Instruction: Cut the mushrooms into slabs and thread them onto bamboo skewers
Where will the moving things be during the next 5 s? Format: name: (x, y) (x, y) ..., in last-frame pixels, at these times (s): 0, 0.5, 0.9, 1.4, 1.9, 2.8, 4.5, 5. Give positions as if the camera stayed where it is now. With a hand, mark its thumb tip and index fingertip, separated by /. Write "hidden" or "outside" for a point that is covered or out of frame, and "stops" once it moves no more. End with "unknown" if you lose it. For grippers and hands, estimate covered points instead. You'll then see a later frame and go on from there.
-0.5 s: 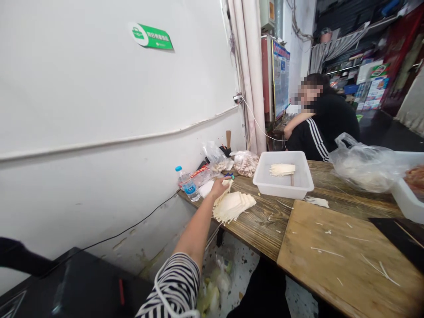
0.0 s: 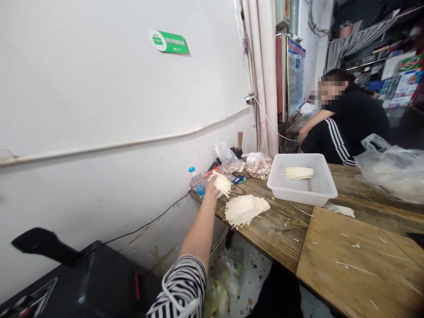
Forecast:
enoki mushroom slab: (223, 185) (328, 237) (361, 264) (364, 263) (368, 268) (368, 268) (384, 273) (386, 274)
left hand: (220, 170)/(222, 170) (327, 212)/(330, 216) (363, 239)/(364, 241) (372, 238)/(365, 237) (375, 243)/(372, 244) (380, 246)/(371, 243) (411, 260)/(387, 247) (422, 267)/(393, 250)

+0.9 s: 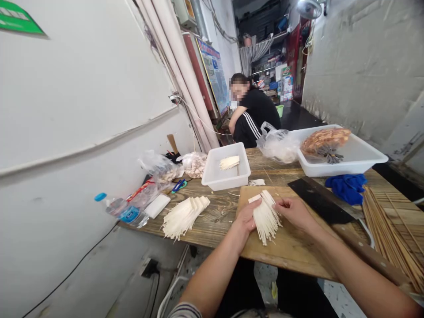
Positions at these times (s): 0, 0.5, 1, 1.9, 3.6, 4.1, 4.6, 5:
left hand: (265, 199)/(266, 199) (265, 197)/(265, 197) (268, 199)/(268, 200) (268, 201)/(268, 200) (270, 205)/(266, 201) (274, 206)/(269, 201) (278, 208)/(272, 202) (281, 210)/(274, 203)
right hand: (269, 202)/(276, 210) (268, 205)/(276, 213) (270, 204)/(276, 211) (268, 204)/(274, 209) (339, 230)/(314, 217) (351, 234)/(319, 221) (350, 235)/(318, 220) (353, 236)/(316, 220)

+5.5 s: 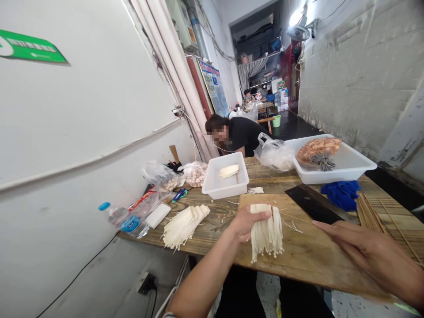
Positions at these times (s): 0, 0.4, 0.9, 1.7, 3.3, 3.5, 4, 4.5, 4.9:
left hand: (272, 215)/(271, 207) (273, 214)/(271, 208) (273, 214)/(271, 210) (272, 213)/(270, 209) (275, 215)/(276, 210) stops
right hand: (334, 234)/(311, 223) (333, 235)/(312, 224) (336, 236)/(312, 225) (336, 237)/(312, 226) (339, 233)/(317, 225) (341, 234)/(318, 226) (346, 235)/(321, 225) stops

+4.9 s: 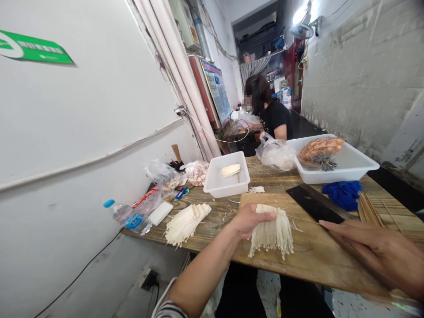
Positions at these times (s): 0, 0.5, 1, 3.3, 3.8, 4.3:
enoki mushroom slab: (272, 229) (276, 230) (282, 230) (281, 228) (285, 224) (286, 225)
left hand: (278, 217)/(279, 210) (283, 220)/(282, 214) (284, 221)/(288, 212) (286, 217)/(286, 213) (288, 214)/(287, 205) (286, 216)/(288, 216)

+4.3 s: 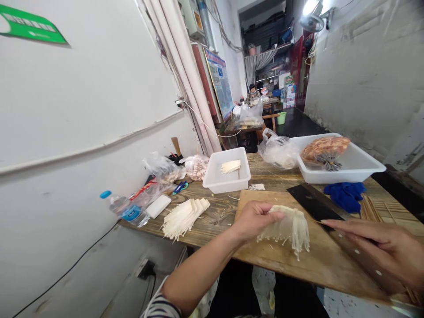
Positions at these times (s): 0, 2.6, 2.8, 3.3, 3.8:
enoki mushroom slab: (288, 225) (287, 221) (281, 213) (280, 207) (285, 188)
thin bamboo skewer: (313, 220) hidden (290, 205) (285, 194) (299, 183)
left hand: (289, 216)/(290, 216) (281, 211)/(281, 204) (277, 204)/(278, 201) (275, 196)/(273, 194) (264, 189)/(260, 184)

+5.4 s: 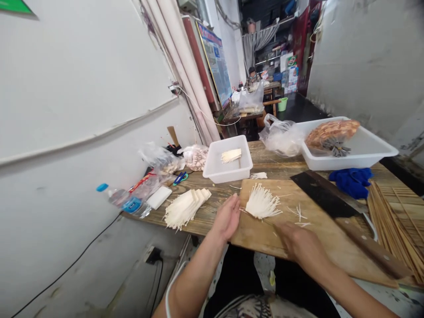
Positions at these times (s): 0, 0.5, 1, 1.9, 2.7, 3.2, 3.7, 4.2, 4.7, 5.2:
enoki mushroom slab: (262, 202) (264, 205) (262, 205) (263, 206) (229, 156) (266, 169) (264, 200) (264, 202) (247, 179) (233, 162)
thin bamboo skewer: hidden hidden hidden hidden (245, 149) (284, 171) hidden hidden hidden hidden
left hand: (240, 194)/(243, 192) (265, 242)/(261, 213) (269, 243)/(263, 214) (265, 243)/(257, 213) (227, 201)/(225, 190) (241, 174)/(235, 148) (277, 241)/(273, 212) unknown
right hand: (286, 232)/(274, 227) (296, 243)/(279, 231) (293, 243)/(274, 234) (296, 241)/(275, 230) (249, 151)/(248, 154) (295, 179)/(291, 176) (290, 231)/(280, 226) (299, 238)/(281, 227) unknown

